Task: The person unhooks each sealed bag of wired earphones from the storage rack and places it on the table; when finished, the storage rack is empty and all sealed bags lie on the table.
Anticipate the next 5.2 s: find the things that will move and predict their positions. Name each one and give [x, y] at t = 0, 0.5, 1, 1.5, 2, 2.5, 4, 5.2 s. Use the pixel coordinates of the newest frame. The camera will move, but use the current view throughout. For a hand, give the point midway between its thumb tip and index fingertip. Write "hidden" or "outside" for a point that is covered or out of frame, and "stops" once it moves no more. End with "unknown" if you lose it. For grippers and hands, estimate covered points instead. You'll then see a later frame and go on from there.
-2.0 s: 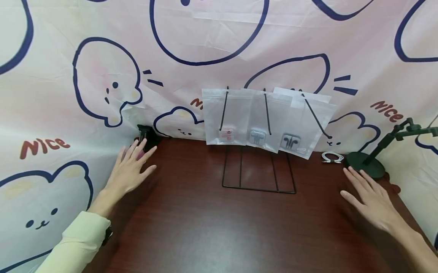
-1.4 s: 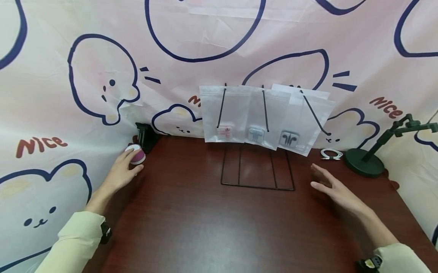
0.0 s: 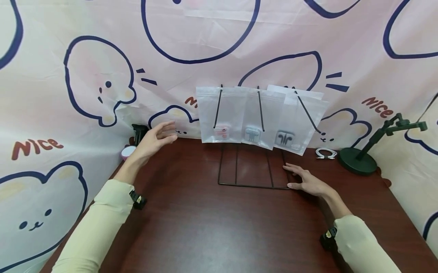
white sealed bag with pink earphones: [221, 114] [221, 114] [221, 114] [219, 117] [215, 129] [213, 141] [189, 164] [194, 164]
left hand: [172, 129] [182, 100] [194, 88] [200, 93] [196, 102] [192, 113] [167, 138] [176, 132]

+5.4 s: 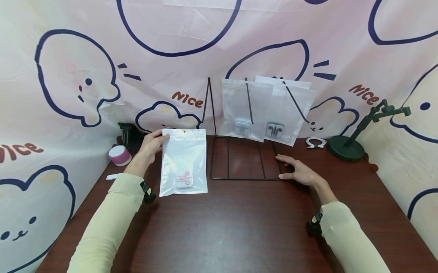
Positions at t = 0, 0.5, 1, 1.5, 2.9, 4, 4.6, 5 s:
white sealed bag with pink earphones: [183, 162] [185, 163] [188, 164] [196, 172] stops
white sealed bag with light blue earphones: [246, 109] [246, 109] [246, 109] [246, 109] [246, 109] [246, 115] [247, 129] [249, 137]
left hand: [164, 131] [164, 136] [168, 139] [169, 139] [208, 102] [221, 94] [226, 106] [227, 115]

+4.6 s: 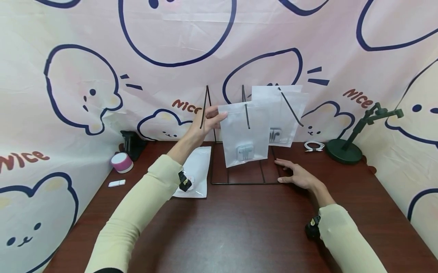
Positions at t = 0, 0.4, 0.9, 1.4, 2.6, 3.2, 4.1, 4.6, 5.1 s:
white sealed bag with light blue earphones: [244, 133] [246, 141] [246, 150] [248, 160] [189, 169] [140, 170] [141, 168] [142, 167] [149, 169]
left hand: [224, 112] [225, 120] [224, 130] [223, 138] [162, 150] [110, 145] unknown

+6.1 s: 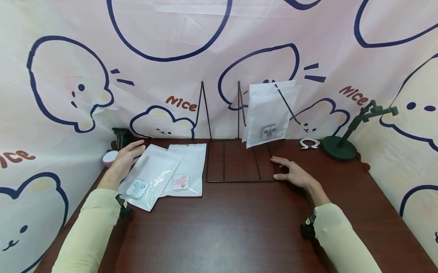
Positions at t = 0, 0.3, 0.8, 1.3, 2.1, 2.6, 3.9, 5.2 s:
white sealed bag with black earphones: [270, 116] [270, 116] [270, 116] [270, 116] [270, 116] [270, 116] [270, 116] [276, 133]
left hand: [139, 143] [140, 141] [169, 140] [195, 148] [203, 160] stops
right hand: [268, 167] [268, 167] [268, 167] [269, 167] [269, 167] [269, 167] [281, 148] [298, 107]

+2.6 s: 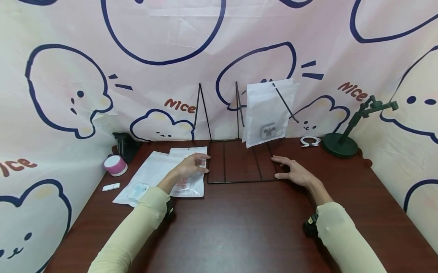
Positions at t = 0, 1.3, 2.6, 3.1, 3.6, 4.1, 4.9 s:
white sealed bag with black earphones: [270, 115] [270, 115] [275, 132] [282, 138] [286, 152] [304, 157] [318, 165]
right hand: [269, 166] [281, 147] [296, 105] [307, 119] [318, 133] [337, 130] [342, 138]

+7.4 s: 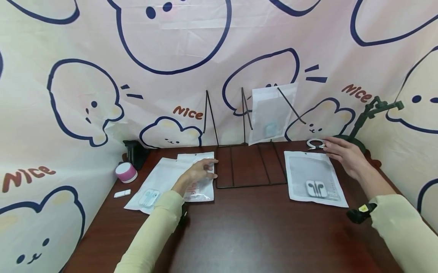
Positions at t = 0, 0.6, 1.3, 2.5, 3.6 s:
white sealed bag with green earphones: [272, 114] [272, 114] [275, 121] [288, 143] [313, 159]
right hand: [322, 139] [307, 104] [291, 94] [310, 117] [341, 132]

